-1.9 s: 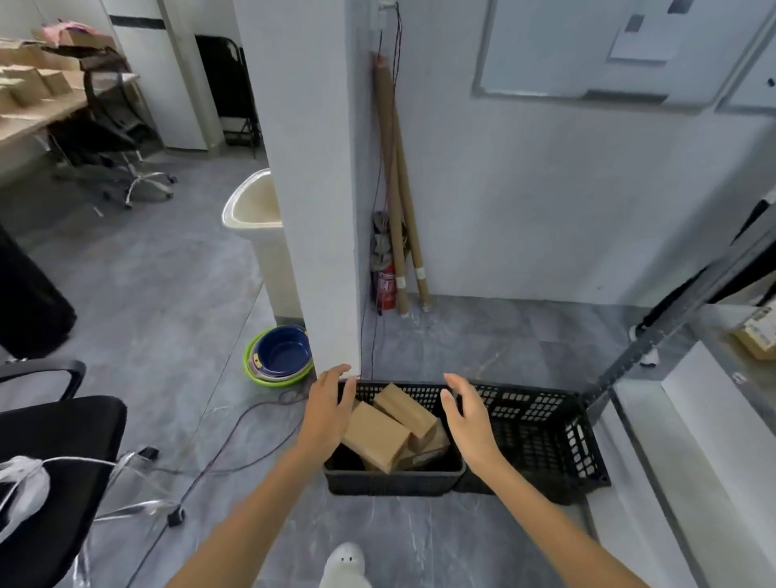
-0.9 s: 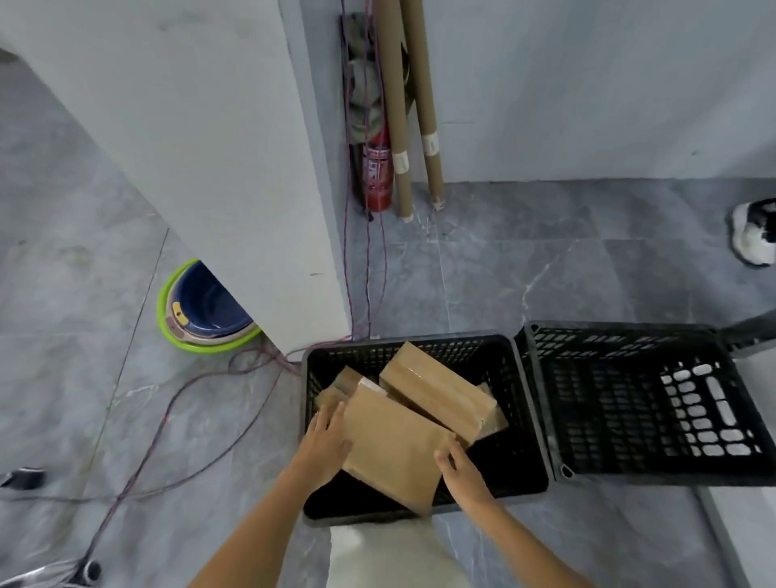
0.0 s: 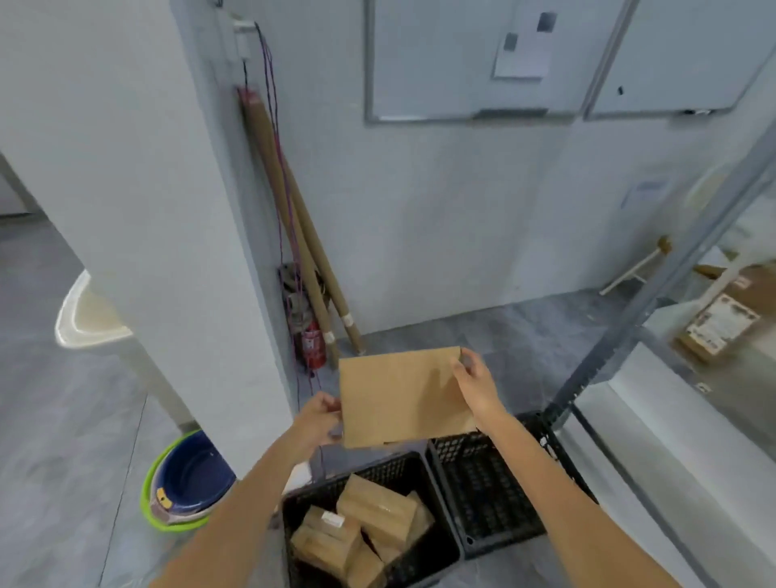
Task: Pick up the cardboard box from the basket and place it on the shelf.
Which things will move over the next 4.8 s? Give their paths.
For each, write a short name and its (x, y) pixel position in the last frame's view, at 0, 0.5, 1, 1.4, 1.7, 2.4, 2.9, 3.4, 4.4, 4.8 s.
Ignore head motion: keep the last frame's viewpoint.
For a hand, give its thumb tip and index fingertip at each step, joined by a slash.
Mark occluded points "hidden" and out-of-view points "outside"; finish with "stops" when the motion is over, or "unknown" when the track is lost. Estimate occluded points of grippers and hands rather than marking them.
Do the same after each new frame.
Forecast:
wide cardboard box with red lettering: (404, 396) (701, 305) outside outside outside outside outside outside hidden hidden
left hand: (338, 419)/(335, 412) (592, 262)/(637, 286) outside outside outside outside outside outside unknown
right hand: (454, 357)/(459, 348) outside outside unknown

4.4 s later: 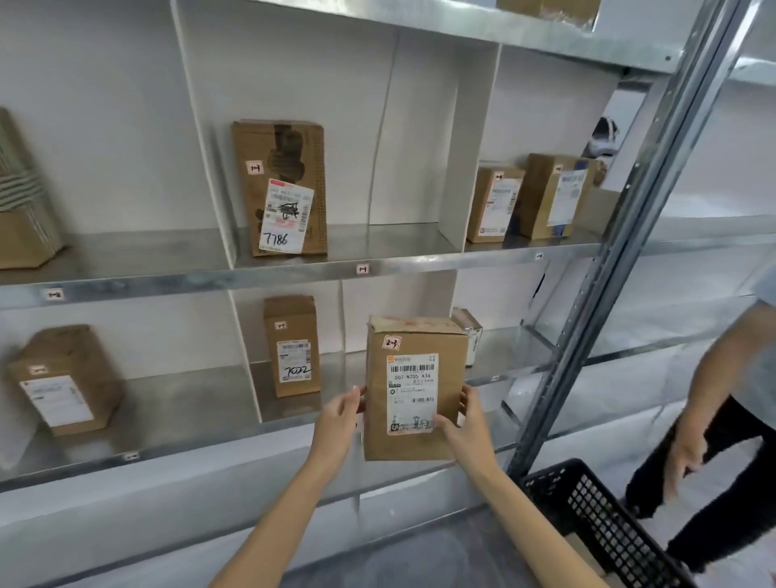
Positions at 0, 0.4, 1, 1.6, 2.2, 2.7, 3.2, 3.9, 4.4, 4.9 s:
wide cardboard box with red lettering: (415, 389) (401, 350) (389, 338) (392, 332) (392, 333) (391, 330) (391, 330) hidden hidden hidden
left hand: (358, 387)/(372, 391) (363, 349)/(376, 358) (366, 335)/(372, 346) (366, 334)/(370, 345) (362, 332)/(363, 342) (349, 326)/(347, 328) (310, 335)/(309, 329) outside unknown
right hand: (430, 414)/(447, 386) (428, 372)/(430, 347) (408, 351)/(408, 338) (402, 355)/(410, 334) (405, 357)/(417, 336) (393, 334)/(405, 321) (363, 326)/(355, 317) outside unknown

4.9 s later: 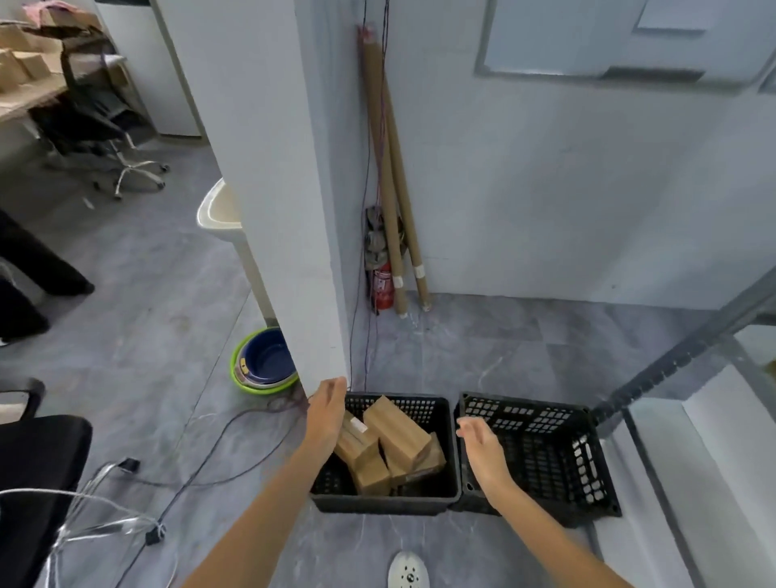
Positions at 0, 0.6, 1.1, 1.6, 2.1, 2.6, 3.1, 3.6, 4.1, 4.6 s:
long cardboard box with yellow-marked label: (396, 432) (398, 430) (402, 447) (438, 354) (579, 208) outside outside outside outside outside
left hand: (343, 380)/(345, 382) (368, 388)/(367, 384) (374, 408)/(371, 410) (401, 323)/(397, 344) (537, 180)/(526, 179) outside outside outside outside outside
right hand: (462, 420)/(453, 423) (428, 421)/(427, 427) (430, 437)/(428, 445) (495, 334)/(492, 342) (740, 189)/(702, 200) outside outside outside outside outside

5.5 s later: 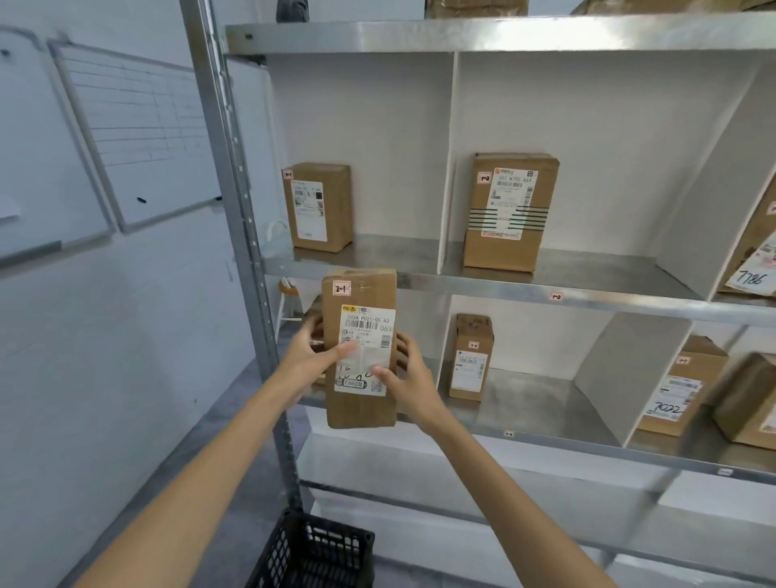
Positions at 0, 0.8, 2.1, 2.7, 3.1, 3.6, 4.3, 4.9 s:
long cardboard box with yellow-marked label: (360, 349) (399, 362) (398, 349) (400, 346) (400, 345) (398, 355) stops
left hand: (356, 342)/(333, 315) (385, 374)/(375, 343) (385, 357)/(380, 339) (388, 355)/(384, 335) (391, 358)/(381, 336) (358, 365)/(346, 352) outside outside
right hand: (371, 369)/(391, 332) (411, 390)/(420, 353) (401, 366)/(399, 354) (403, 343)/(399, 348) (404, 354)/(402, 358) (391, 379)/(398, 360) outside outside

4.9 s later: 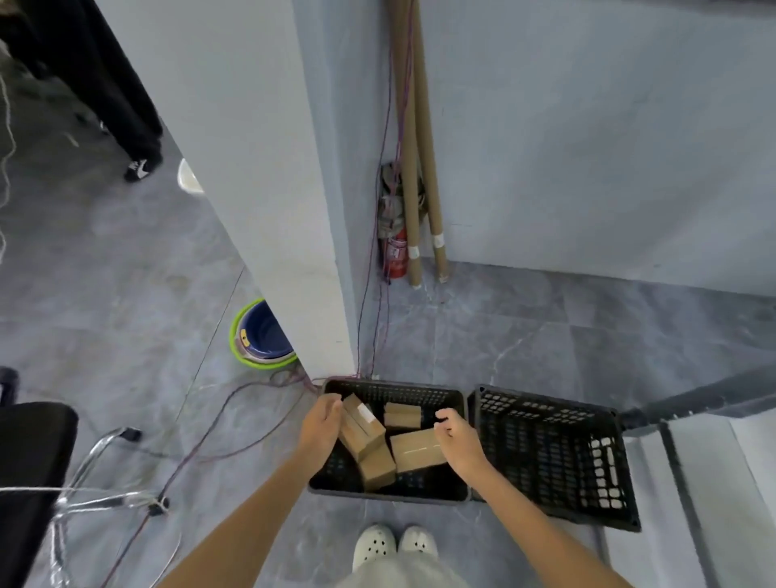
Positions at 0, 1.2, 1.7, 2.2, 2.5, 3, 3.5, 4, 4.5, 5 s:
small taped cardboard box with white label: (359, 426) (386, 408) (520, 253) (772, 186) outside outside outside outside hidden hidden
left hand: (341, 403)/(347, 407) (381, 435)/(370, 422) (517, 308)/(477, 266) outside/(676, 60) outside outside outside outside unknown
right hand: (437, 424)/(435, 415) (408, 427)/(413, 425) (561, 283)/(545, 290) outside outside outside unknown

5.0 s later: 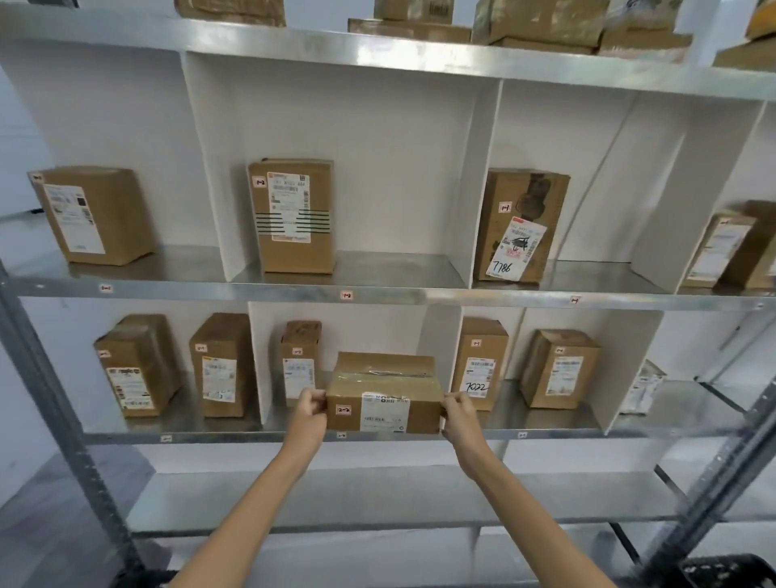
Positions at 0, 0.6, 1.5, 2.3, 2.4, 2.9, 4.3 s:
left hand: (330, 410)/(334, 396) (347, 385)/(355, 380) (343, 394)/(349, 386) (346, 373)/(347, 370) (345, 375)/(343, 371) (237, 547)/(228, 532) outside
right hand: (445, 400)/(440, 403) (425, 387)/(430, 388) (409, 391)/(412, 392) (398, 372)/(408, 379) (401, 380)/(404, 380) (316, 510)/(308, 495) outside

